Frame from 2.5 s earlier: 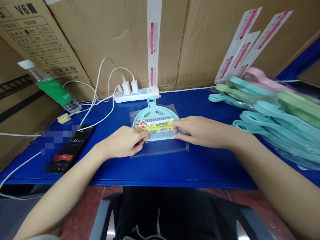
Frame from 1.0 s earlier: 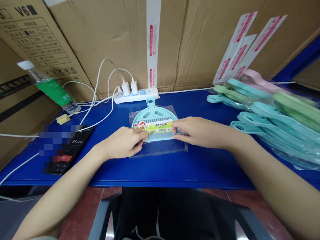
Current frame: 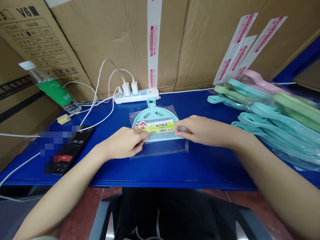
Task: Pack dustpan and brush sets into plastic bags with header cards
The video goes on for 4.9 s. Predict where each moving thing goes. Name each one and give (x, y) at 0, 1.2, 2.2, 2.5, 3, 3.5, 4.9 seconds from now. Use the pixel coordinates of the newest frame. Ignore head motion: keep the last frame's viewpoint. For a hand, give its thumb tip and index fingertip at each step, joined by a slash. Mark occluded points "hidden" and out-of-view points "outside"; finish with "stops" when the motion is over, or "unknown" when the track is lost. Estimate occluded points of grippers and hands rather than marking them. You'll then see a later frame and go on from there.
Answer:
left hand: (141, 143)/(141, 146) (142, 149)/(139, 155) (142, 129)/(138, 134) (140, 128)/(138, 132) (141, 129)/(138, 132) (143, 131)/(140, 137) (141, 132)/(140, 133)
right hand: (178, 132)/(181, 139) (194, 142)/(185, 142) (177, 128)/(180, 133) (176, 128)/(184, 131) (175, 127)/(184, 130) (177, 132)/(189, 134) (182, 132)/(187, 133)

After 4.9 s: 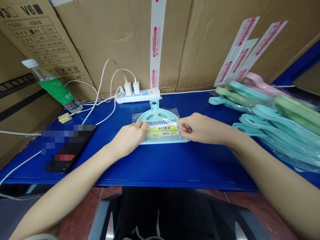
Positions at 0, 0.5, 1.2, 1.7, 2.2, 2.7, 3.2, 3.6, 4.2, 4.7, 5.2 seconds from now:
left hand: (143, 132)/(142, 132) (141, 132)/(144, 133) (144, 141)/(147, 134) (138, 144)/(141, 134) (138, 140)/(133, 144) (139, 132)/(135, 136) (134, 131)/(134, 131) (134, 129)/(136, 129) (151, 140)/(155, 135) (146, 135)/(143, 138) (140, 131)/(135, 138)
right hand: (184, 132)/(189, 133) (185, 131)/(185, 132) (165, 134)/(157, 133) (163, 136)/(153, 133) (163, 136)/(152, 133) (163, 136)/(151, 133) (163, 136)/(152, 135) (165, 135)/(153, 134) stops

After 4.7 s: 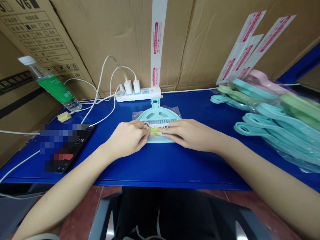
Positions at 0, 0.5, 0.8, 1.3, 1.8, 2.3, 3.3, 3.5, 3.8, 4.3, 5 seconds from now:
left hand: (146, 134)/(143, 137) (140, 130)/(135, 137) (143, 133)/(139, 137) (141, 132)/(136, 137) (140, 132)/(137, 137) (140, 132)/(140, 131) (140, 132)/(138, 134) stops

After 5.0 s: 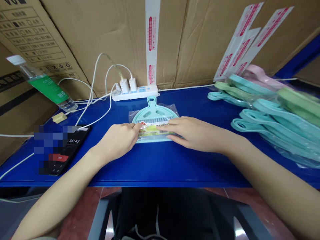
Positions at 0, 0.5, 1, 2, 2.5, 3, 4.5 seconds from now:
left hand: (137, 133)/(134, 134) (137, 133)/(135, 134) (136, 133)/(135, 133) (135, 132)/(135, 132) (139, 135)/(148, 133) (138, 133)/(146, 132) (135, 130)/(132, 132)
right hand: (168, 134)/(153, 131) (168, 134)/(154, 130) (168, 135)/(154, 131) (168, 135)/(154, 134) (166, 135)/(154, 136) (169, 131)/(160, 135) (180, 122)/(181, 129)

